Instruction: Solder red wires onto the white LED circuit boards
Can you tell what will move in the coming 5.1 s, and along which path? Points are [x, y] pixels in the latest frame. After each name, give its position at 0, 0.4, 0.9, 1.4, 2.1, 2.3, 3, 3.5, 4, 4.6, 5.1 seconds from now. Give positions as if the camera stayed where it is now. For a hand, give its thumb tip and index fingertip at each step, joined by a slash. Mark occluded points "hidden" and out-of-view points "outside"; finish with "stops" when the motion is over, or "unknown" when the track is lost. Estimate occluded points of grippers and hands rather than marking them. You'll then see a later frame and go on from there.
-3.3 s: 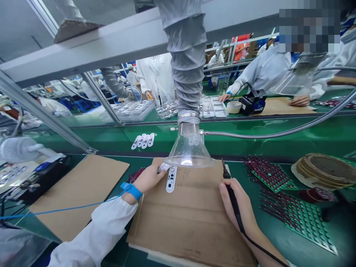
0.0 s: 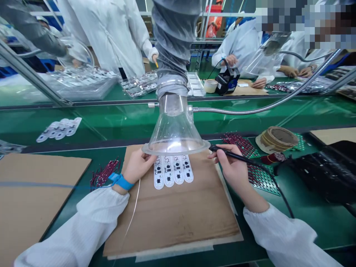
black soldering iron: [229, 154] [225, 158] [219, 162] [222, 163] [217, 165] [218, 164] [210, 168] [210, 169] [208, 170] [204, 168] [201, 170]
left hand: [158, 152]/[158, 153] [157, 154]/[155, 154] [156, 154]/[155, 155] [157, 155]/[156, 155] [158, 156]/[156, 156] [153, 152]/[151, 155] [155, 153]/[151, 155] [152, 153]/[147, 157] [156, 154]/[152, 156] [149, 152]/[146, 154] [150, 152]/[146, 157]
right hand: [217, 150]/[217, 148] [217, 152]/[216, 156] [212, 158]/[211, 161] [214, 158]/[212, 160] [207, 161]/[206, 162] [210, 160]/[208, 161] [200, 165]/[199, 165] [200, 165]/[198, 164] [196, 166]/[195, 165] [193, 164]/[192, 164] [189, 167]/[189, 166]

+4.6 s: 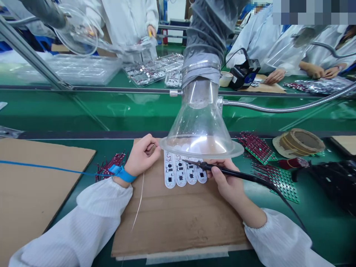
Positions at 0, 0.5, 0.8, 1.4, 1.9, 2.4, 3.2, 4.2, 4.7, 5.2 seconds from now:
black soldering iron: [222, 171] [219, 172] [220, 171] [215, 172] [214, 172] [208, 174] [205, 174] [250, 199] [255, 208] [252, 207]
thin silver solder wire: [142, 191] [142, 190] [142, 190] [142, 191] [141, 190] [142, 190] [141, 191] [146, 214] [157, 222] [158, 220]
left hand: [159, 147]/[156, 150] [161, 148]/[156, 153] [160, 147]/[159, 151] [160, 148]/[156, 153] [155, 147]/[154, 149] [157, 147]/[155, 151] [156, 148]/[154, 151] [181, 167]/[182, 167] [189, 173]/[188, 176] [188, 174]/[188, 176]
right hand: [211, 165]/[207, 164] [207, 168]/[204, 166] [210, 167]/[207, 165] [203, 169]/[199, 166] [206, 165]/[203, 165] [196, 168]/[194, 167] [191, 172]/[189, 168] [243, 191]/[236, 187] [245, 198]/[239, 196] [244, 199]/[238, 197]

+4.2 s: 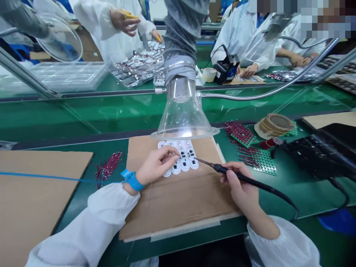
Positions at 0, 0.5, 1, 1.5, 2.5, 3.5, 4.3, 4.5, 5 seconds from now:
black soldering iron: [234, 174] [239, 182] [237, 181] [235, 181] [238, 179] [225, 180] stops
thin silver solder wire: [148, 199] [158, 203] [158, 201] [159, 201] [157, 201] [155, 199] stops
left hand: [175, 156]/[176, 156] [182, 160]/[182, 163] [182, 161]/[182, 163] [182, 162]/[182, 165] [175, 159]/[176, 161] [178, 162]/[178, 165] [178, 163]/[177, 167] [177, 163]/[177, 167] [171, 157]/[175, 159]
right hand: [227, 168]/[223, 167] [231, 175]/[227, 174] [230, 176]/[226, 175] [227, 176]/[223, 175] [232, 174]/[226, 173] [216, 175]/[213, 176] stops

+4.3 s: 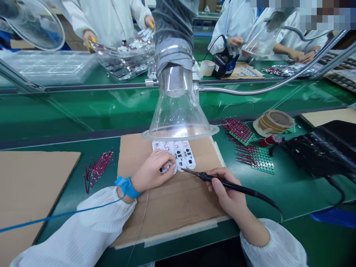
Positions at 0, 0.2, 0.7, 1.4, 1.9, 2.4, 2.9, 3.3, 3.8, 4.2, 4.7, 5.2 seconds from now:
black soldering iron: [220, 182] [220, 182] [222, 182] [207, 182] [211, 171] [213, 178] [212, 178] [210, 180] [208, 180] [207, 181] [203, 184] [200, 184]
thin silver solder wire: [147, 203] [147, 203] [148, 202] [174, 178] [145, 161] [146, 163] stops
left hand: [173, 163]/[173, 168] [173, 163]/[172, 168] [165, 157]/[170, 159] [159, 175]/[160, 177] [142, 161]/[142, 162] [142, 162]/[141, 164] [143, 162]/[141, 164] [143, 163]/[142, 165] [143, 163]/[142, 165] [143, 163]/[142, 165] [139, 160]/[138, 164] [140, 161]/[138, 165]
right hand: [212, 178]/[208, 176] [211, 178]/[207, 176] [212, 177]/[208, 176] [196, 176]/[195, 182] [205, 170]/[206, 167] [205, 172]/[204, 175] [203, 173]/[202, 174] [200, 175]/[199, 175] [199, 177]/[198, 176] [198, 178]/[197, 177] [194, 181]/[192, 178] [192, 180]/[191, 179]

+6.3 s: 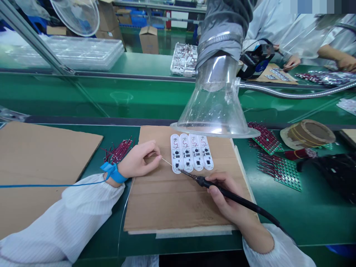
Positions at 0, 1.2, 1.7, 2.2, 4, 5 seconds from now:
black soldering iron: [218, 189] [251, 176] [250, 188] [263, 148] outside outside
white oval LED board: [206, 154] [206, 154] [206, 154] [215, 129] [200, 80] [200, 80]
white oval LED board: [197, 154] [197, 154] [197, 154] [204, 129] [191, 79] [191, 79]
pair of white LED boards: [182, 154] [182, 154] [182, 154] [188, 128] [175, 77] [175, 77]
thin silver solder wire: [165, 160] [158, 146] [138, 154] [138, 112] [165, 182] [194, 165]
brown cardboard sheet: [187, 178] [187, 178] [185, 183] [189, 151] [204, 169] [204, 169]
left hand: [159, 155]/[157, 158] [153, 147]/[154, 147] [132, 159]/[133, 167] [144, 126]/[142, 131] [195, 161]/[191, 164] [191, 161]/[195, 164]
right hand: [208, 184]/[206, 182] [238, 168]/[235, 163] [241, 185]/[240, 173] [251, 142]/[251, 132] outside [181, 192]/[189, 190]

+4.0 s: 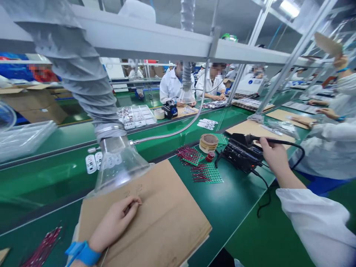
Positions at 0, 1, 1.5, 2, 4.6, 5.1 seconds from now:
black soldering iron: [266, 141] [260, 140] stops
thin silver solder wire: [107, 252] [140, 209] [141, 210] [139, 209] hidden hidden
right hand: [265, 135]/[261, 135] [130, 251]/[142, 242] [126, 253]/[139, 242] [125, 238]/[137, 233] [132, 212]/[132, 202] [132, 211]/[131, 202]

